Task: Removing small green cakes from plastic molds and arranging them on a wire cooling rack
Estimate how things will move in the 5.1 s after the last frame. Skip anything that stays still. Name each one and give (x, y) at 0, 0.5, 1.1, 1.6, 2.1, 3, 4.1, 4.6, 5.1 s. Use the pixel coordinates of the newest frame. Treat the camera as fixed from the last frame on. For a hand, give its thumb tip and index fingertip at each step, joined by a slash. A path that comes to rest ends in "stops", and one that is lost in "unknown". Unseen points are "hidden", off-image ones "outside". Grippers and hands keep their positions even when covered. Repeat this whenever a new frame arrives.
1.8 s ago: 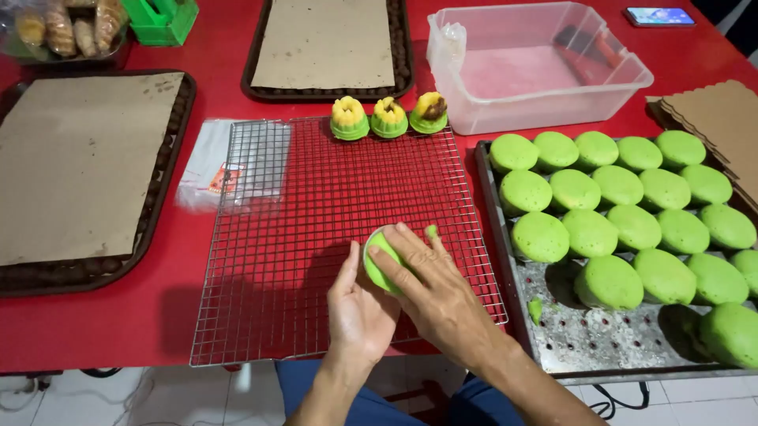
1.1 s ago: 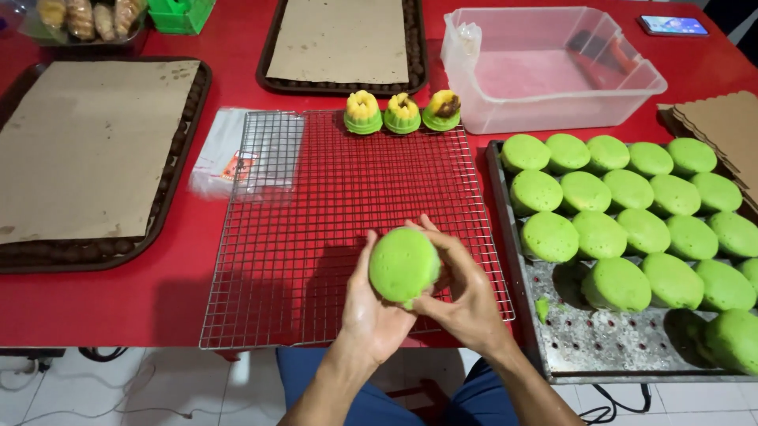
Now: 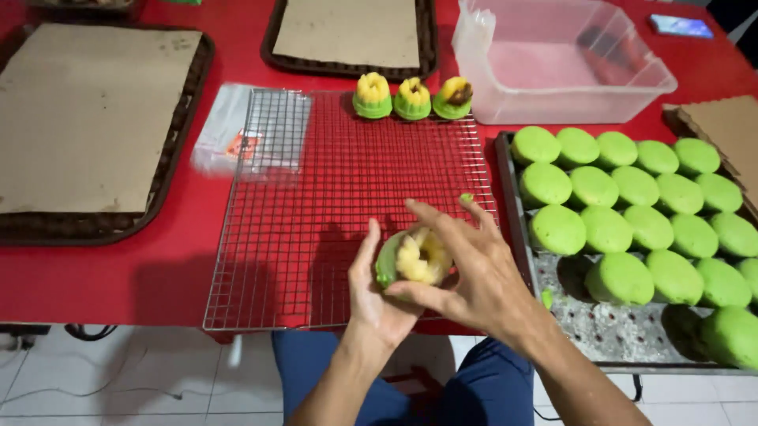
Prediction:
green and yellow cake with brown patch: (411, 258) (414, 269) (424, 267) (424, 269) (423, 278) (427, 271) (425, 278) (427, 278) (434, 280)
clear plastic cake mold: (417, 257) (420, 267) (427, 265) (426, 267) (425, 277) (428, 270) (426, 277) (429, 277) (435, 278)
left hand: (372, 217)/(426, 229) (381, 224)/(428, 237) (391, 229)/(431, 236) (392, 234)/(424, 244) (403, 237)/(442, 237) (385, 243)/(432, 250) (384, 246)/(433, 255) (380, 248)/(435, 255) (377, 246)/(430, 249)
right hand: (392, 296)/(409, 203) (403, 313)/(413, 234) (408, 307)/(420, 231) (418, 305)/(424, 235) (418, 316)/(416, 238) (417, 313)/(423, 235) (415, 325)/(419, 234) (415, 322)/(425, 247) (421, 319)/(429, 243)

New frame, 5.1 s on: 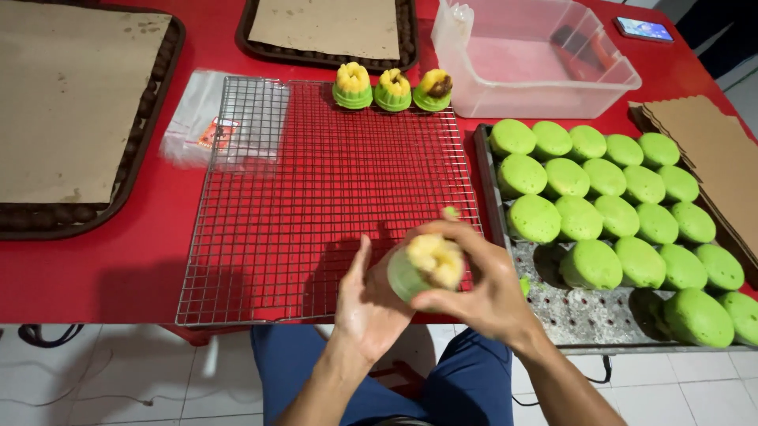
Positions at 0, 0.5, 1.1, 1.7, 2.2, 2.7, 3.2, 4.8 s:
green and yellow cake with brown patch: (425, 267) (414, 257) (413, 272) (411, 256) (410, 251) (410, 267) (406, 264) (391, 291)
clear plastic cake mold: (426, 266) (415, 256) (416, 271) (416, 254) (416, 247) (414, 261) (407, 255) (436, 245)
left hand: (365, 236)/(419, 238) (375, 228)/(428, 230) (368, 230)/(423, 226) (382, 234)/(411, 228) (373, 240)/(399, 222) (380, 235)/(414, 233) (377, 241)/(405, 235) (363, 242)/(422, 239)
right hand: (413, 307)/(420, 231) (393, 286)/(413, 224) (397, 317)/(406, 240) (402, 272)/(423, 202) (400, 263)/(419, 209) (423, 257)/(405, 216) (428, 278)/(425, 243) (442, 279)/(445, 206)

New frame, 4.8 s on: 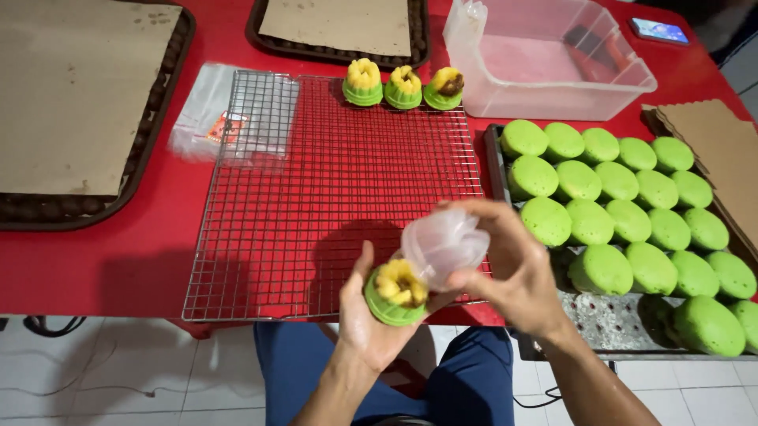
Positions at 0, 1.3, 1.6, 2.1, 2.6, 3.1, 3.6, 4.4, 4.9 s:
green and yellow cake with brown patch: (397, 292) (285, 198) (305, 139) (297, 58) (311, 74) (315, 85) stops
clear plastic cake mold: (444, 248) hidden (475, 15) stops
left hand: (369, 242)/(428, 240) (236, 166)/(296, 139) (248, 103)/(317, 89) (222, 56)/(277, 58) (204, 85)/(247, 95) (204, 131)/(239, 112) (312, 233)/(333, 211) (428, 317)/(436, 297) (502, 315)/(507, 300)
right hand: (451, 283)/(455, 208) outside (340, 141)/(291, 61) (306, 103)/(268, 44) (318, 101)/(302, 63) (323, 89)/(305, 25) (630, 224)/(648, 155) (568, 299)/(616, 237) (577, 307)/(616, 237)

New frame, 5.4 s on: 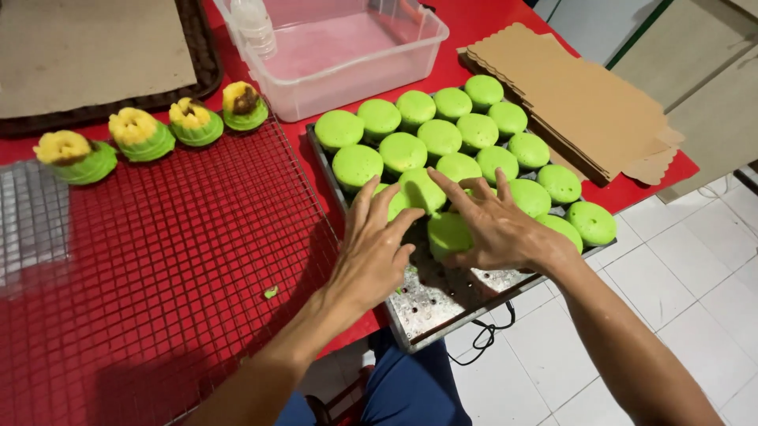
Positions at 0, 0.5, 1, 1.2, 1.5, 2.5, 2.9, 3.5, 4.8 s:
green and yellow cake: (451, 235) (434, 260) (310, 312) (285, 317) (257, 327) (230, 339) (230, 332) (288, 326) (260, 344)
clear plastic cake mold: (447, 243) (414, 265) (292, 317) (268, 328) (246, 342) (227, 352) (224, 347) (284, 340) (259, 354)
left hand: (408, 245)/(419, 213) (356, 243)/(382, 234) (279, 338)/(302, 284) (241, 348)/(275, 300) (227, 380)/(234, 310) (201, 395)/(189, 328) (158, 376)/(173, 319) (164, 344)/(210, 304) (189, 351)/(213, 322)
right hand: (454, 265)/(434, 179) (423, 306)/(437, 196) (297, 376)/(296, 251) (260, 386)/(287, 256) (239, 387)/(261, 260) (231, 387)/(241, 305) (230, 375)/(251, 305) (315, 322)/(308, 302) (281, 327)/(273, 302)

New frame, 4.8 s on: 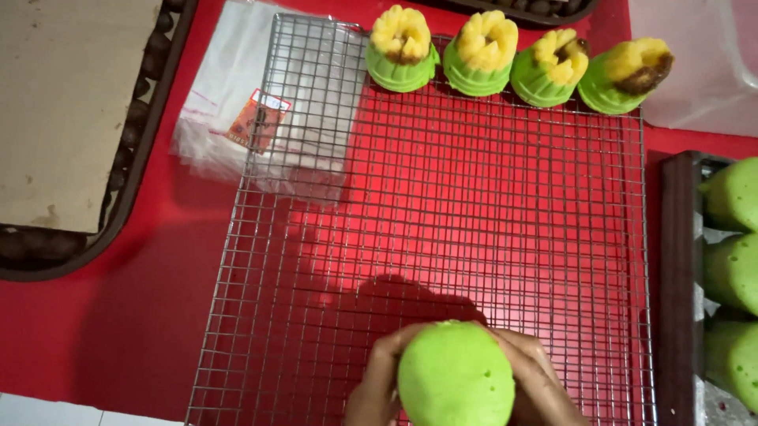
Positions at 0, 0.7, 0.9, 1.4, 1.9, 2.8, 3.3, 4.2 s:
green and yellow cake: (455, 375) outside outside outside outside outside outside outside
clear plastic cake mold: (448, 383) outside outside outside outside outside outside outside
left hand: (431, 392)/(435, 337) outside/(509, 389) outside/(522, 419) outside outside outside outside outside
right hand: (486, 373)/(472, 321) outside outside outside outside outside outside outside

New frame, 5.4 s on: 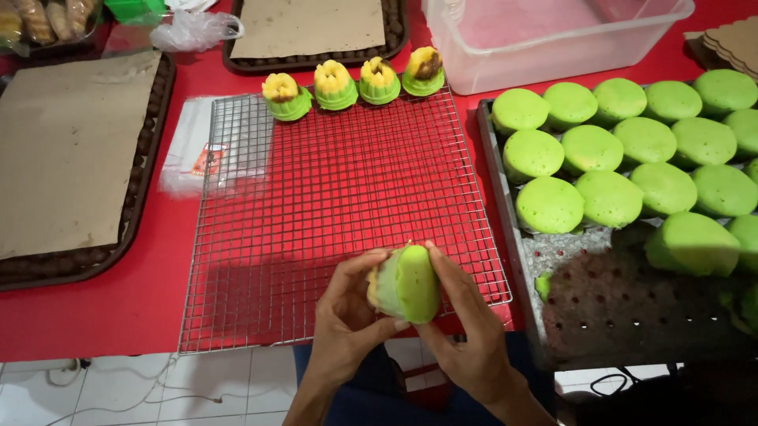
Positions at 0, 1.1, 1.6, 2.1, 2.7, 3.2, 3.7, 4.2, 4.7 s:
green and yellow cake: (406, 284) (399, 286) (386, 280) (397, 266) (403, 277) (388, 285) (366, 288) (343, 287) (321, 250)
clear plastic cake mold: (390, 285) (383, 288) (372, 285) (392, 282) (406, 277) (389, 284) (368, 290) (492, 87) outside
left hand: (407, 323)/(383, 259) (402, 324)/(376, 262) (395, 316)/(371, 258) (393, 310)/(369, 247) (381, 296)/(403, 255) (343, 275)/(399, 255) (329, 264)/(390, 257) (296, 261)/(363, 235) (276, 251)/(338, 218)
right hand: (414, 309)/(437, 257) (405, 316)/(413, 257) (390, 318)/(394, 263) (415, 303)/(396, 260) (385, 319)/(406, 238) (368, 324)/(385, 243) (353, 342)/(370, 254) (479, 125)/(503, 40) outside

